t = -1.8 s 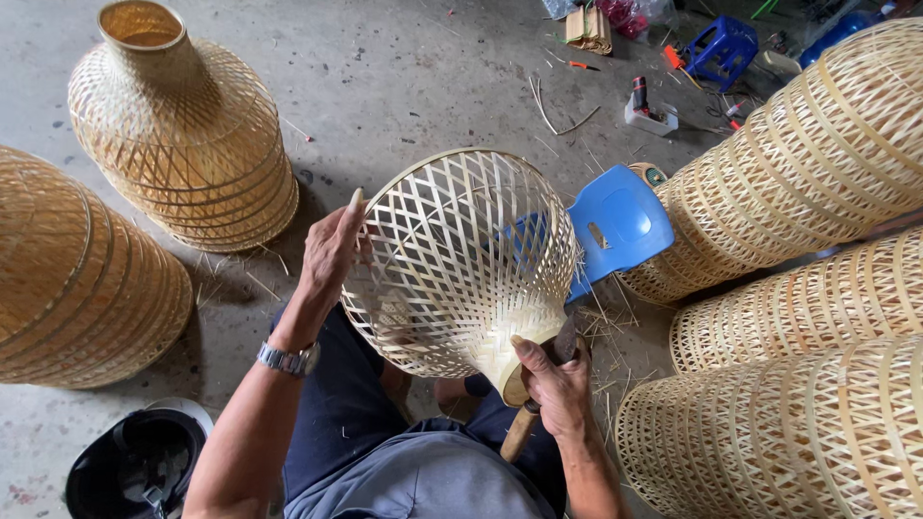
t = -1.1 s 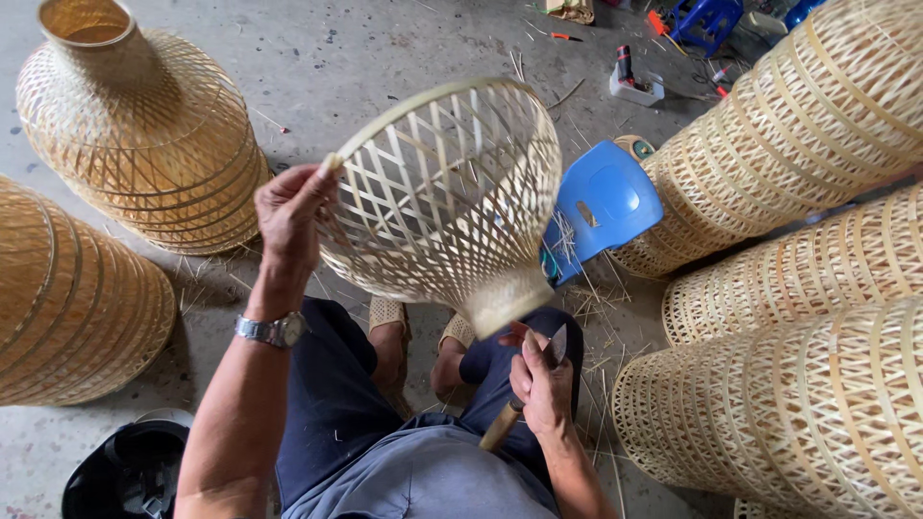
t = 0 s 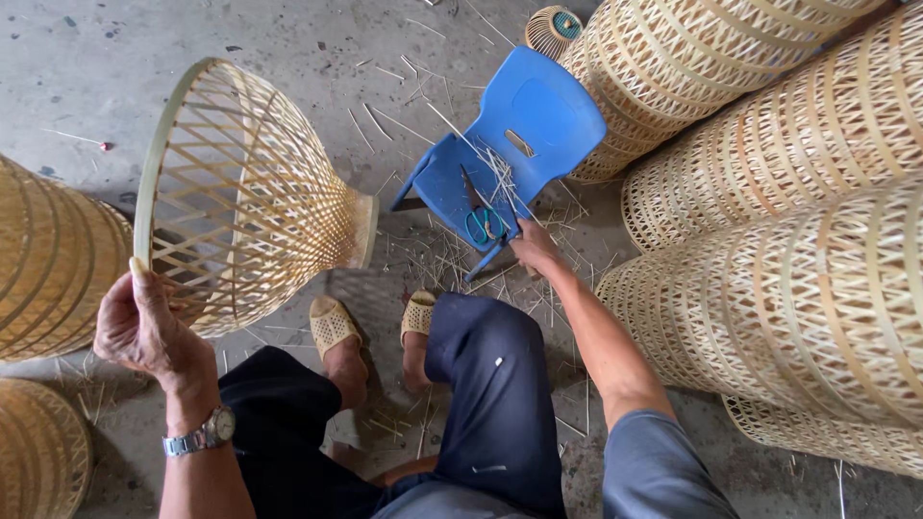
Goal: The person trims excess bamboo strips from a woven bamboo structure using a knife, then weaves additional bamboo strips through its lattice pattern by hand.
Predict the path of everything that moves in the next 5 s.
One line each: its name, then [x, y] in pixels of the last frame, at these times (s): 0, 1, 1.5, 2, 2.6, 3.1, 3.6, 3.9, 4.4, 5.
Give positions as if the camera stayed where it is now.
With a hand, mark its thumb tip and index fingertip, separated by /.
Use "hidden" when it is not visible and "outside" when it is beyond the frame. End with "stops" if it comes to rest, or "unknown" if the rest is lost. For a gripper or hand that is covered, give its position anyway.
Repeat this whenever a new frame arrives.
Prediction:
open-weave bamboo lampshade: [245, 202] [312, 256] [327, 267] [343, 275] [373, 267] [428, 235] [439, 253] [454, 282] [460, 305] [467, 316]
wooden-handled knife: [518, 221] [491, 237] [491, 237] [491, 237] [491, 237] hidden hidden hidden hidden hidden
short bamboo strip: hidden hidden hidden hidden [558, 293] [624, 317] [663, 296] [657, 305] [569, 331] [524, 365]
left hand: [136, 271]/[149, 273] [199, 327]/[204, 324] [224, 328]/[222, 323] [237, 337]/[233, 330] [259, 306]/[258, 298] [285, 244]/[294, 237] [310, 208]/[322, 211] [324, 182]/[337, 191] [363, 177]/[373, 187] [382, 225]/[387, 167]
right hand: [516, 242]/[511, 234] [534, 256]/[533, 243] [531, 253]/[532, 252] [549, 260]/[558, 251] [548, 293]/[545, 293] [623, 322]/[619, 325] [686, 324]/[672, 301] [684, 353]/[669, 317] [595, 386]/[589, 353] [533, 377]/[514, 350]

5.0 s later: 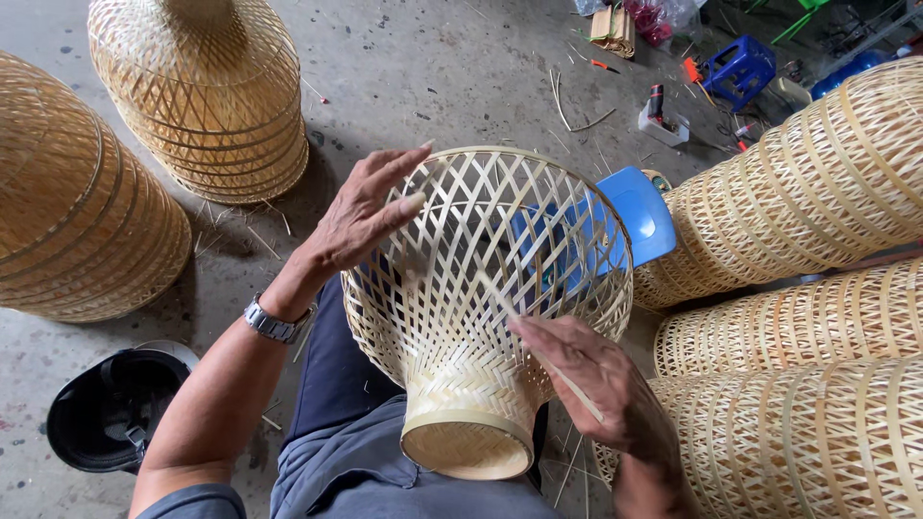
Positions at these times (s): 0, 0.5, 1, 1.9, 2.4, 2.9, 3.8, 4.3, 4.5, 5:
short bamboo strip: [538, 346] [513, 343] [522, 329] [546, 380] [547, 385] [535, 386] [522, 384] [514, 390] hidden hidden
left hand: [419, 202]/[424, 152] [458, 271]/[443, 177] [454, 269]/[434, 177] [441, 280]/[436, 186] [441, 298]/[431, 187] [445, 311]/[435, 193] [448, 322]/[437, 198] [451, 328]/[431, 197] stops
right hand: [542, 360]/[534, 328] [524, 358]/[489, 310] [534, 331]/[486, 321] [531, 364]/[514, 332] [530, 360]/[512, 332] [520, 359]/[505, 332] [503, 350]/[491, 322] [495, 355]/[479, 318] [500, 355]/[485, 314] [500, 355]/[487, 311]

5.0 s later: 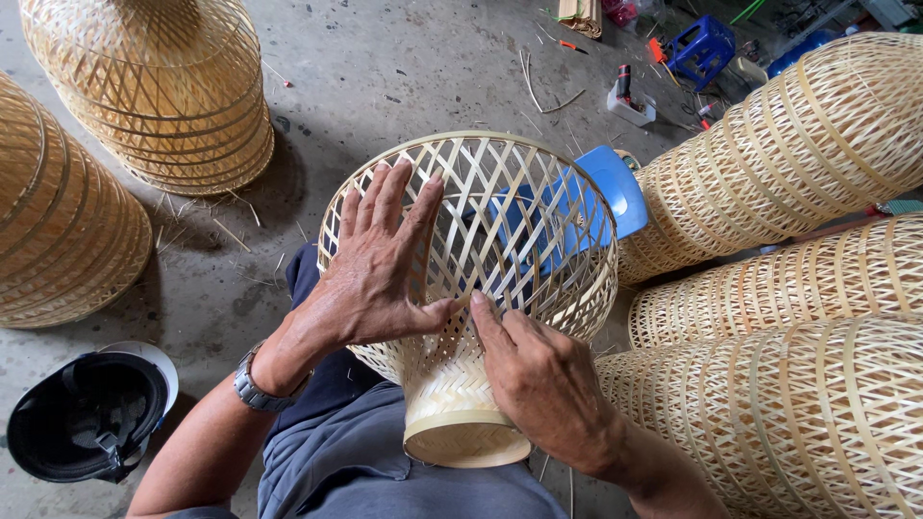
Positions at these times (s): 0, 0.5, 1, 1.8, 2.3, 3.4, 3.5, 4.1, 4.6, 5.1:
short bamboo strip: hidden hidden [490, 339] [484, 326] [481, 325] hidden hidden [500, 364] [501, 350] [499, 352]
left hand: [447, 313]/[431, 178] [447, 311]/[429, 181] [442, 305]/[433, 181] [449, 290]/[432, 182] [454, 280]/[444, 186] [458, 286]/[448, 188] [457, 288]/[445, 189] [462, 291]/[431, 182] [462, 296]/[443, 190] [457, 290]/[443, 194]
right hand: [495, 339]/[483, 294] [484, 330]/[478, 290] [494, 336]/[495, 328] [491, 337]/[494, 318] [485, 333]/[489, 308] [485, 318]/[465, 276] [487, 312]/[464, 275] [492, 321]/[471, 276] [496, 370]/[511, 349] [505, 366]/[508, 346]

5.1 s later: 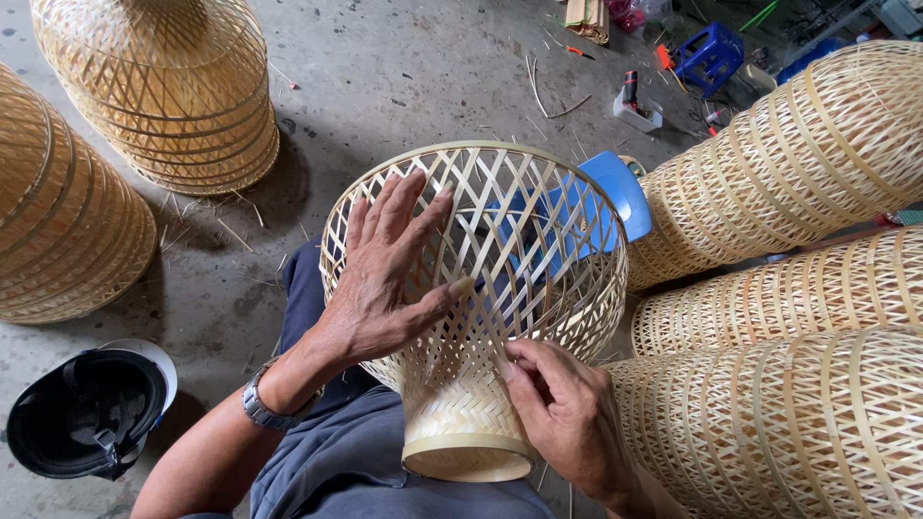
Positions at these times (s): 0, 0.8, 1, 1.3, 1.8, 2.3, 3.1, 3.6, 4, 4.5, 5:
short bamboo strip: [500, 355] [498, 359] [496, 358] [494, 358] [493, 359] [492, 358] [485, 343] [478, 328] [474, 325] [478, 323] [485, 342]
left hand: [459, 292]/[445, 196] [463, 290]/[447, 199] [454, 285]/[448, 200] [455, 285]/[447, 198] [457, 287]/[451, 199] [454, 294]/[448, 200] [462, 278]/[445, 196] [457, 279]/[440, 203] [454, 274]/[442, 210] stops
right hand: [506, 368]/[510, 349] [499, 368]/[497, 349] [497, 369]/[493, 352] [498, 372]/[494, 354] [500, 376]/[498, 353] [497, 372]/[495, 352] [487, 358]/[488, 342] [480, 347]/[484, 329] [481, 341]/[483, 315] [485, 345]/[486, 305] [482, 358]/[476, 282]

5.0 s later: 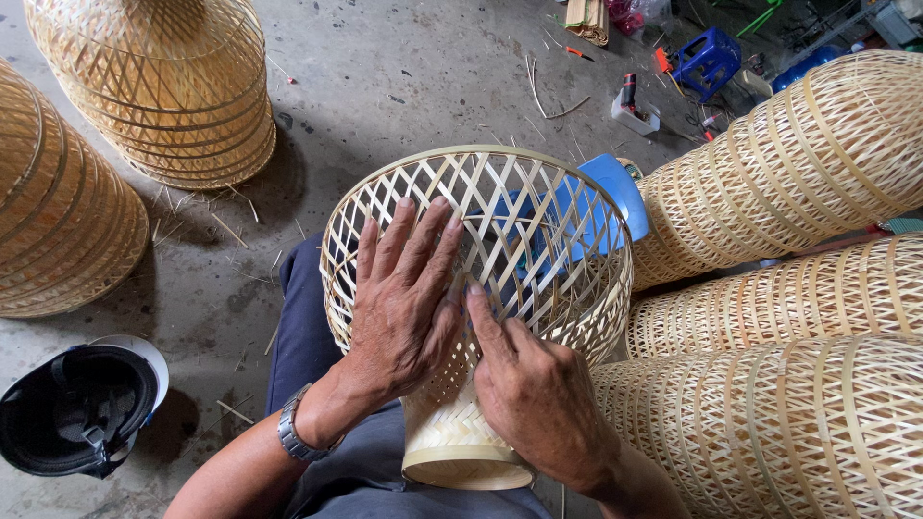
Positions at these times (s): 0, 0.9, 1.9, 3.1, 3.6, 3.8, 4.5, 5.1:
short bamboo strip: [490, 346] [502, 384] [500, 382] [490, 329] [493, 344] [500, 354] stops
left hand: [452, 292]/[454, 218] [459, 301]/[449, 218] [461, 293]/[446, 220] [457, 300]/[444, 220] [455, 313]/[443, 223] [459, 292]/[446, 221] [458, 275]/[448, 208] [461, 281]/[451, 209]
right hand: [486, 361]/[482, 286] [504, 349]/[466, 275] [502, 333]/[470, 278] [507, 328]/[470, 273] [516, 331]/[488, 280] [516, 353]/[515, 344] [504, 370]/[511, 350] [504, 361]/[511, 344]

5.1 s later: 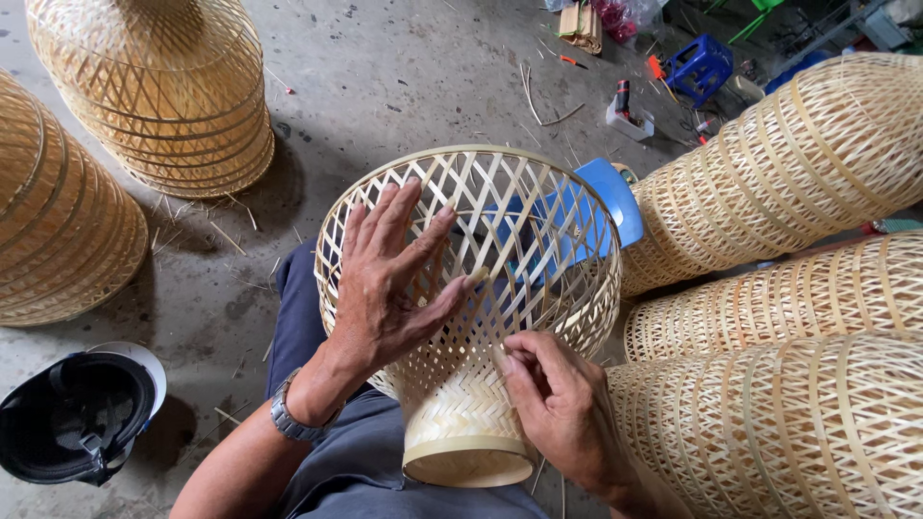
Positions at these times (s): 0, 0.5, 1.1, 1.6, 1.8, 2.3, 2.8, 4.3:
left hand: [460, 283]/[450, 212] [460, 281]/[452, 215] [463, 284]/[450, 216] [464, 282]/[448, 216] [459, 283]/[447, 218] [453, 294]/[450, 238] [421, 223]/[413, 183] [447, 237]/[431, 155]

